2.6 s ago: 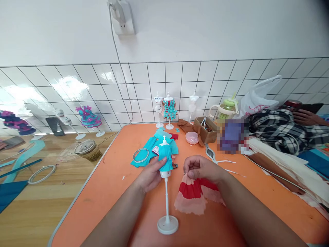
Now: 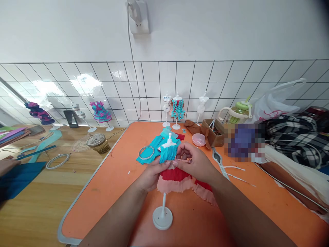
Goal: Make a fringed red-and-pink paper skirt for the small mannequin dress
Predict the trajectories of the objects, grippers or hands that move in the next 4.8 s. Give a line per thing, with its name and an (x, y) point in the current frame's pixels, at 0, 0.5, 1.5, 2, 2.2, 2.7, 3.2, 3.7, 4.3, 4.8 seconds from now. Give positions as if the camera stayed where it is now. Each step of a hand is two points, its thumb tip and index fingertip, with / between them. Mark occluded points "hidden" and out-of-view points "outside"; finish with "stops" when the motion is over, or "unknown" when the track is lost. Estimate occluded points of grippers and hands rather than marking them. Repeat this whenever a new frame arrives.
small white mannequin with turquoise paper top: (167, 169) (163, 166) (166, 170) (166, 175) (166, 178) (172, 164) (169, 160) (170, 162) (169, 165) (175, 168)
fringed red-and-pink paper skirt piece: (175, 178) (171, 178) (171, 181) (170, 186) (166, 191) (168, 172) (165, 164) (166, 163) (161, 166) (170, 169)
left hand: (170, 162)/(175, 157) (163, 162)/(171, 158) (161, 167)/(169, 162) (163, 173)/(169, 169) (165, 175)/(171, 175) (160, 154)/(163, 148) (170, 159)/(168, 151) (171, 164)/(169, 158) (160, 155)/(161, 155) (168, 163)/(171, 160)
right hand: (174, 162)/(177, 156) (177, 165)/(178, 164) (173, 167)/(172, 164) (171, 176)/(167, 158) (171, 185)/(170, 176) (171, 166)/(171, 154) (175, 156)/(174, 149) (172, 155)/(174, 152) stops

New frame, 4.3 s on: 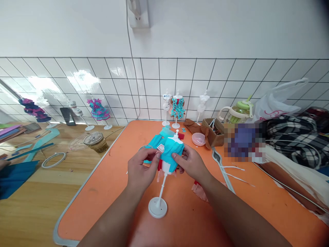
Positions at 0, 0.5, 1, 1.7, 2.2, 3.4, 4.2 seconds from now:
small white mannequin with turquoise paper top: (168, 165) (175, 169) (171, 177) (173, 179) (164, 176) (156, 170) (155, 161)
fringed red-and-pink paper skirt piece: (160, 166) (170, 170) (170, 187) (176, 188) (166, 188) (161, 179) (164, 168)
left hand: (159, 155)/(161, 155) (167, 163)/(170, 160) (161, 173)/(178, 156) (153, 183)/(174, 155) (158, 176)/(170, 155) (149, 164)/(156, 155) (153, 156)/(156, 150)
right hand: (172, 154)/(174, 154) (170, 155)/(173, 151) (174, 171)/(170, 166) (168, 165)/(171, 158) (171, 164)/(169, 161) (173, 162)/(172, 163) (174, 163)/(168, 152)

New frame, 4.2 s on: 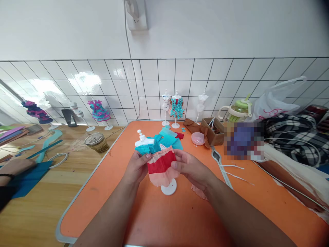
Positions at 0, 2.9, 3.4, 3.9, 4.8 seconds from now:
small white mannequin with turquoise paper top: (154, 160) (162, 177) (164, 181) (163, 170) (176, 160)
fringed red-and-pink paper skirt piece: (162, 167) (160, 185) (163, 189) (160, 174) (174, 164)
right hand: (172, 161)/(166, 151) (167, 169)/(165, 156) (170, 176)/(165, 164) (169, 162)/(167, 151) (180, 152)/(178, 142)

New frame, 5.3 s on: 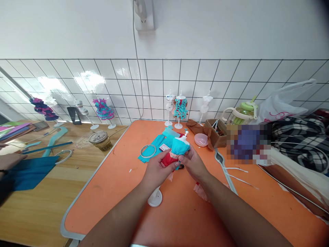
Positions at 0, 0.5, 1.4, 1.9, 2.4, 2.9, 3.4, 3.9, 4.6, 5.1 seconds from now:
small white mannequin with turquoise paper top: (172, 158) (169, 161) (172, 157) (172, 158) (171, 162) (169, 163) (171, 167) (171, 178) (169, 171) (170, 169)
fringed red-and-pink paper skirt piece: (169, 161) (168, 162) (170, 158) (170, 159) (167, 163) (165, 165) (168, 172) (167, 183) (166, 173) (166, 171)
fringed red-and-pink paper skirt piece: (202, 190) (202, 190) (202, 190) (202, 190) (202, 190) (202, 190) (202, 190) (202, 190) (216, 191) (211, 186)
left hand: (179, 161)/(173, 150) (174, 164)/(169, 155) (173, 160)/(170, 150) (175, 162)/(173, 152) (175, 160)/(173, 157) (167, 149)/(168, 152) (170, 157)/(169, 163) (169, 166)/(174, 159) (171, 158)/(171, 155) (171, 158)/(171, 154)
right hand: (181, 157)/(179, 144) (177, 160)/(184, 133) (184, 154)/(182, 141) (183, 154)/(182, 142) (178, 158)/(178, 143) (175, 158)/(180, 137) (174, 160)/(174, 147) (175, 168)/(171, 151) (202, 165)/(205, 168) (204, 169)/(203, 167)

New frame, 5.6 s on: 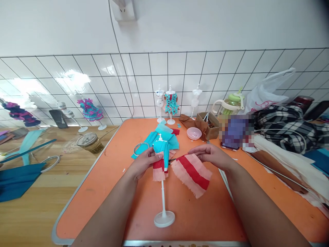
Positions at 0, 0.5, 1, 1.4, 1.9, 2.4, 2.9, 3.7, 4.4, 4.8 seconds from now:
fringed red-and-pink paper skirt piece: (192, 174) (193, 179) (203, 178) (199, 168) (192, 172) (208, 182) (216, 185) (191, 181) (197, 184) (197, 184)
left hand: (163, 155)/(164, 150) (165, 156)/(164, 151) (165, 157)/(164, 152) (164, 154)/(161, 149) (164, 153)/(155, 142) (163, 154)/(159, 143) (165, 154)/(157, 144) (183, 173)/(181, 174) (190, 200)/(187, 197) (190, 197)/(191, 193)
right hand: (196, 157)/(189, 156) (198, 163)/(193, 165) (199, 162)/(193, 163) (199, 154)/(197, 153) (186, 163)/(182, 161) (192, 160)/(194, 161) (198, 162)/(200, 164) (188, 162)/(185, 161) (226, 154)/(225, 154) (222, 155)/(229, 162)

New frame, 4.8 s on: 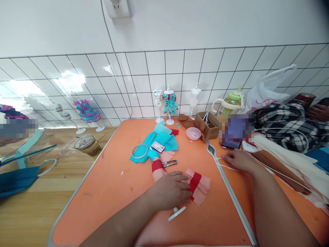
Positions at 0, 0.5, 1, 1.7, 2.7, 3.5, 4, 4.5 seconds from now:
fringed red-and-pink paper skirt piece: (196, 186) (195, 184) (192, 179) (185, 164) (186, 205) (167, 203) (185, 173) (183, 176)
left hand: (190, 200)/(191, 195) (179, 182)/(182, 185) (182, 178)/(179, 161) (172, 165)/(174, 158) (181, 186)/(184, 188) unknown
right hand: (222, 155)/(230, 162) (204, 160)/(203, 155) (192, 161)/(193, 160) (190, 163)/(186, 164) (199, 176)/(193, 171) (160, 189)/(160, 186) (186, 154)/(183, 151) (175, 164)/(173, 163)

